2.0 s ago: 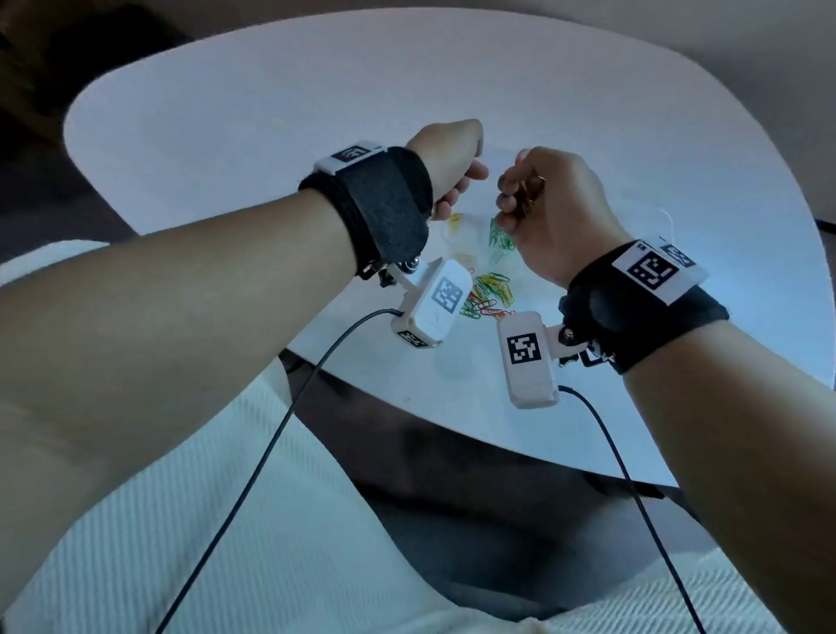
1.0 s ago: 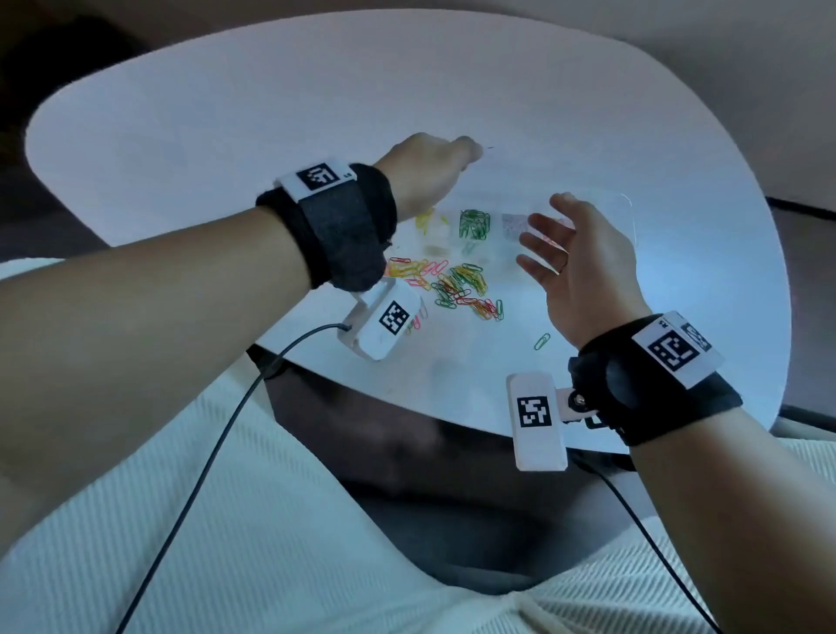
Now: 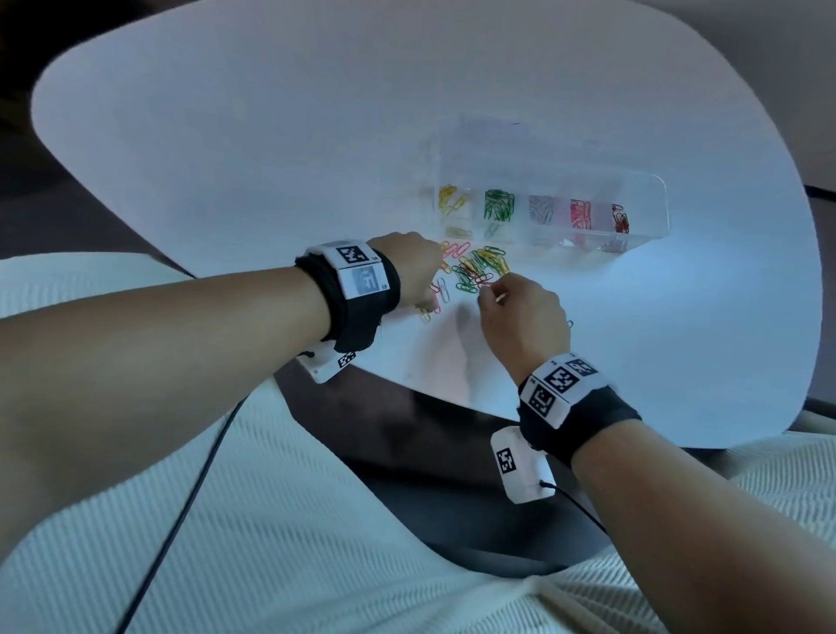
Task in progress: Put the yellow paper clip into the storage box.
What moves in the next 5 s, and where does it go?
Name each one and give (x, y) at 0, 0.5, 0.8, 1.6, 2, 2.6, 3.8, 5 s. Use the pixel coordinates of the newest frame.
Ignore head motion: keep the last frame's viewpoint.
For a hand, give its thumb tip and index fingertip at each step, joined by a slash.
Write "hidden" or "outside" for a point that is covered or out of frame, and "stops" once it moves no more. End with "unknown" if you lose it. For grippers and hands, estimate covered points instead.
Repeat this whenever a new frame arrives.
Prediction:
bunch of yellow paper clips: hidden hidden (446, 261) (458, 222) (466, 199) (433, 199) hidden hidden
left hand: (439, 307)/(416, 291) (447, 258)/(450, 248) (446, 261)/(455, 257) (448, 220)/(450, 253) (466, 178)/(469, 204) (453, 158)/(454, 177) (497, 161)/(501, 176) (446, 291)/(442, 287)
right hand: (489, 286)/(488, 299) (506, 295)/(500, 288) (510, 291)/(506, 291) (505, 264)/(506, 267) (518, 274)/(520, 287) (529, 236)/(528, 209) (517, 186)/(504, 182) (513, 294)/(511, 289)

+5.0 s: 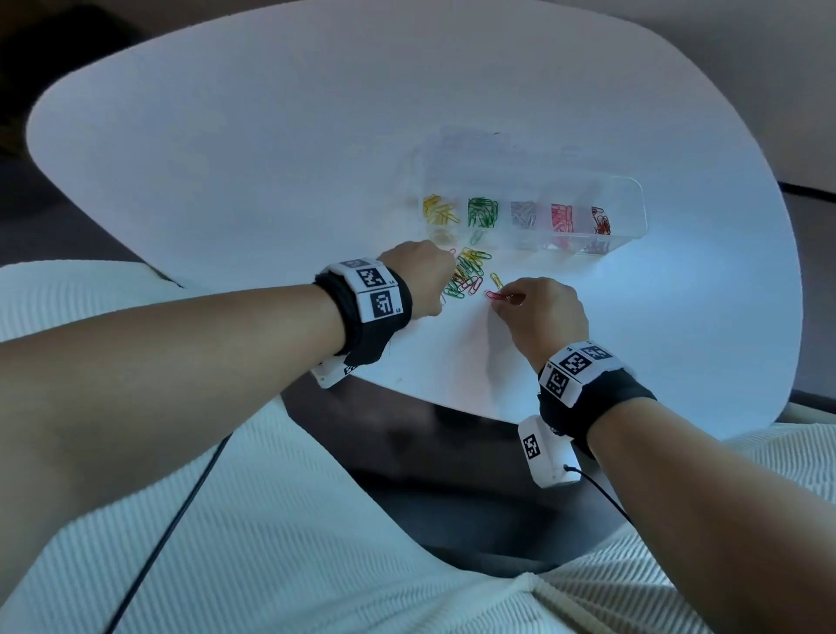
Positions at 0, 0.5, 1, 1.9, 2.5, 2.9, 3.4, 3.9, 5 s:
red paper clip: hidden (515, 277) (534, 270) stops
pink paper clip: (494, 295) (514, 297) (514, 297) (514, 297) (505, 302) (507, 308) hidden hidden hidden
left hand: (432, 296)/(429, 293) (460, 275)/(461, 276) (448, 248)/(453, 267) (444, 250)/(450, 267) (420, 259)/(425, 261) (416, 267)/(418, 272) (484, 232)/(456, 257) (543, 199)/(565, 218) (572, 198)/(589, 200)
right hand: (498, 297)/(496, 292) (524, 283)/(513, 287) (535, 278)/(529, 269) (518, 281)/(525, 299) (504, 299)/(512, 304) (505, 314)/(520, 319) (550, 304)/(563, 309) (615, 216)/(635, 202) (593, 254)/(575, 257)

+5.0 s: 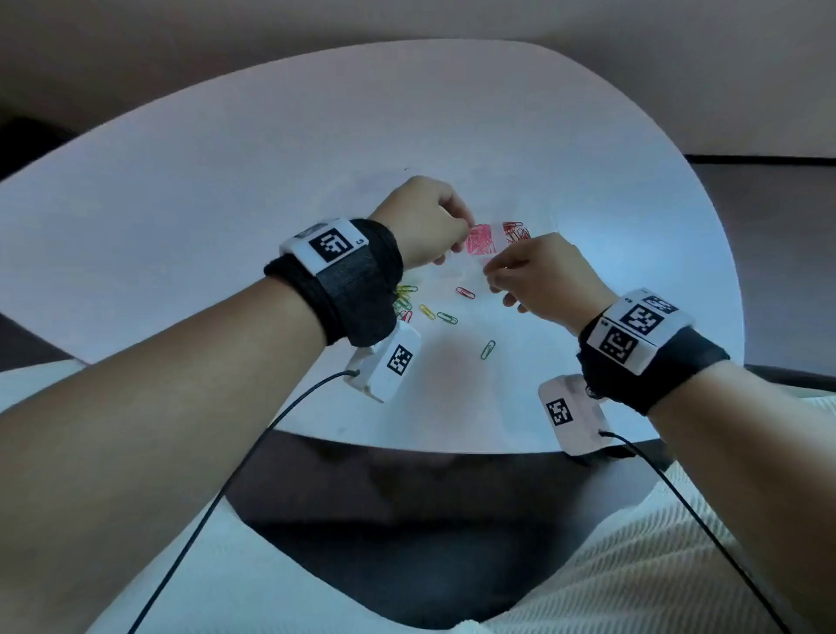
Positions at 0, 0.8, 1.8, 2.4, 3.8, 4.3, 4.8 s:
red paper clip: (465, 293) (490, 311) hidden hidden hidden hidden hidden
bunch of red paper clips: hidden hidden hidden hidden hidden (434, 253) (442, 237)
bunch of red paper clips: hidden hidden hidden hidden hidden (496, 253) (530, 236)
left hand: (457, 228)/(475, 226) (403, 312)/(407, 299) (376, 308)/(374, 307) (374, 319)/(378, 320) (398, 283)/(424, 292) (423, 258)/(440, 251) (429, 213)/(449, 225)
right hand: (499, 274)/(484, 278) (498, 321)/(489, 316) (433, 342)/(436, 344) (440, 348)/(441, 349) (437, 277)/(429, 286) (517, 201)/(470, 224) (545, 197)/(508, 204)

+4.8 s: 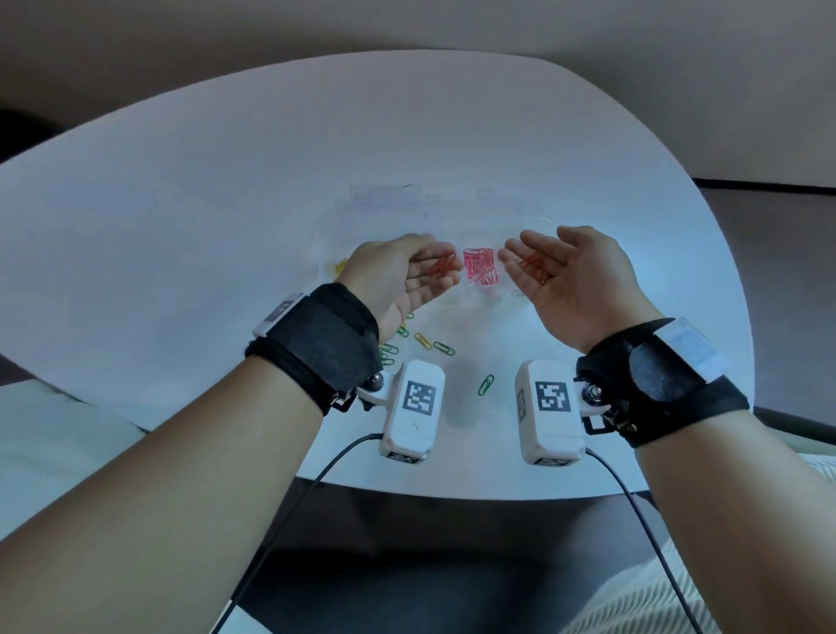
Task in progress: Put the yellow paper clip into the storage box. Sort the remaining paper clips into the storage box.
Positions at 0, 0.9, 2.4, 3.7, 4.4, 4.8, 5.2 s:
clear plastic storage box: (444, 252) (444, 252) (437, 271) (450, 264) stops
bunch of red paper clips: (443, 267) (521, 254) hidden hidden hidden hidden hidden
left hand: (430, 240)/(451, 254) (513, 214)/(515, 246) (331, 282)/(324, 269) (441, 353)/(458, 343) (352, 350)/(359, 364) (346, 351)/(358, 346) (368, 348)/(376, 341)
right hand: (555, 229)/(514, 233) (615, 200)/(583, 207) (494, 278)/(494, 278) (482, 386)/(482, 384) (465, 364)/(456, 366) (432, 350)/(414, 347) (382, 369)/(383, 364)

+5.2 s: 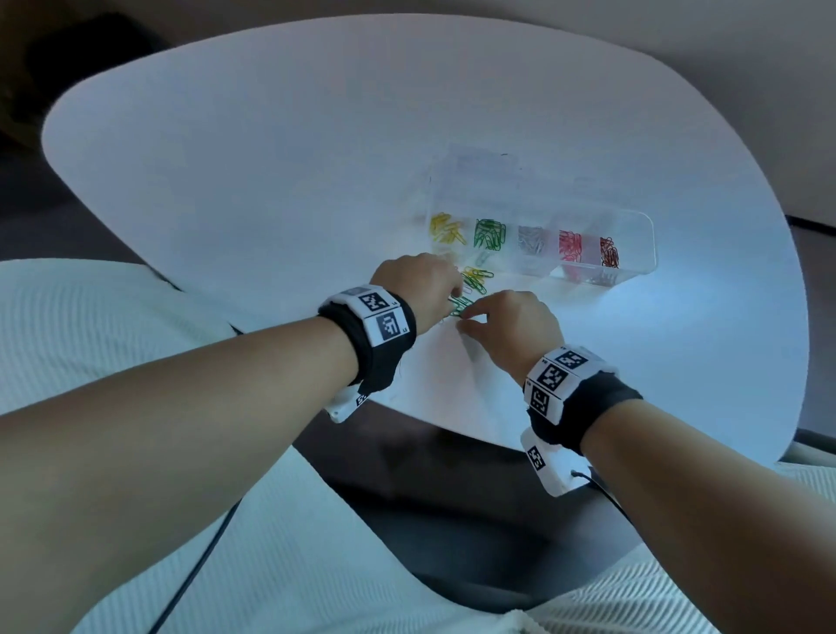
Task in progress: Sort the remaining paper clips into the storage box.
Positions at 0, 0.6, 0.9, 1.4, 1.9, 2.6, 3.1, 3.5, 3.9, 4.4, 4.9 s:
green paper clip: (461, 314) (475, 324) (492, 319) (492, 319) (493, 323) (541, 335) (541, 295) (541, 264) hidden hidden hidden
bunch of green paper clips: hidden hidden hidden hidden hidden (468, 301) (469, 279) (469, 259) (470, 237) hidden hidden
left hand: (452, 296)/(458, 292) (438, 296)/(438, 303) (443, 301)/(439, 301) (432, 304)/(442, 300) (449, 278)/(450, 270) (468, 297)/(476, 293) (465, 308)/(459, 311) (479, 204)/(469, 233) (493, 199)/(498, 210) (524, 167)/(506, 205) (456, 288)/(463, 286)
right hand: (460, 318)/(459, 315) (472, 329)/(485, 337) (511, 324)/(512, 338) (548, 322)/(561, 313) (494, 327)/(499, 330) (528, 313)/(530, 325) (534, 334)/(531, 350) (534, 253)/(527, 246) (541, 221)/(530, 224) (561, 273)/(544, 256) (492, 316)/(481, 318)

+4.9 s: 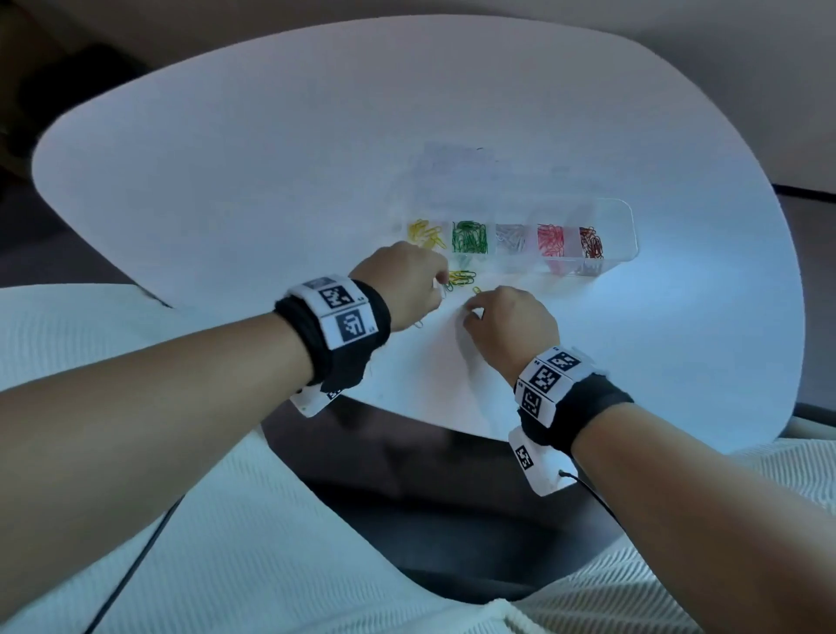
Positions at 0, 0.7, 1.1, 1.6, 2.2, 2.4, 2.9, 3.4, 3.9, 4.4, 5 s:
bunch of green paper clips: hidden hidden hidden hidden (443, 290) (441, 294) (436, 305) (433, 272) (429, 233) (470, 236) hidden
green paper clip: hidden (466, 274) (466, 274) (466, 274) (463, 273) (471, 277) (495, 298) (498, 269) (502, 230) hidden hidden
left hand: (432, 284)/(441, 282) (401, 307)/(407, 311) (423, 298)/(443, 288) (422, 289)/(433, 294) (439, 290)/(433, 297) (437, 291)/(437, 289) (433, 302)/(434, 298) (458, 265)/(446, 286) (439, 202)/(451, 211) (489, 165)/(472, 207) (384, 289)/(391, 289)
right hand: (473, 310)/(463, 312) (486, 308)/(485, 310) (479, 323)/(483, 320) (532, 294)/(544, 305) (482, 281)/(462, 276) (488, 286)/(476, 278) (495, 306)/(501, 304) (515, 300)/(537, 306) (496, 213)/(494, 203) (543, 199)/(537, 192) (496, 328)/(479, 325)

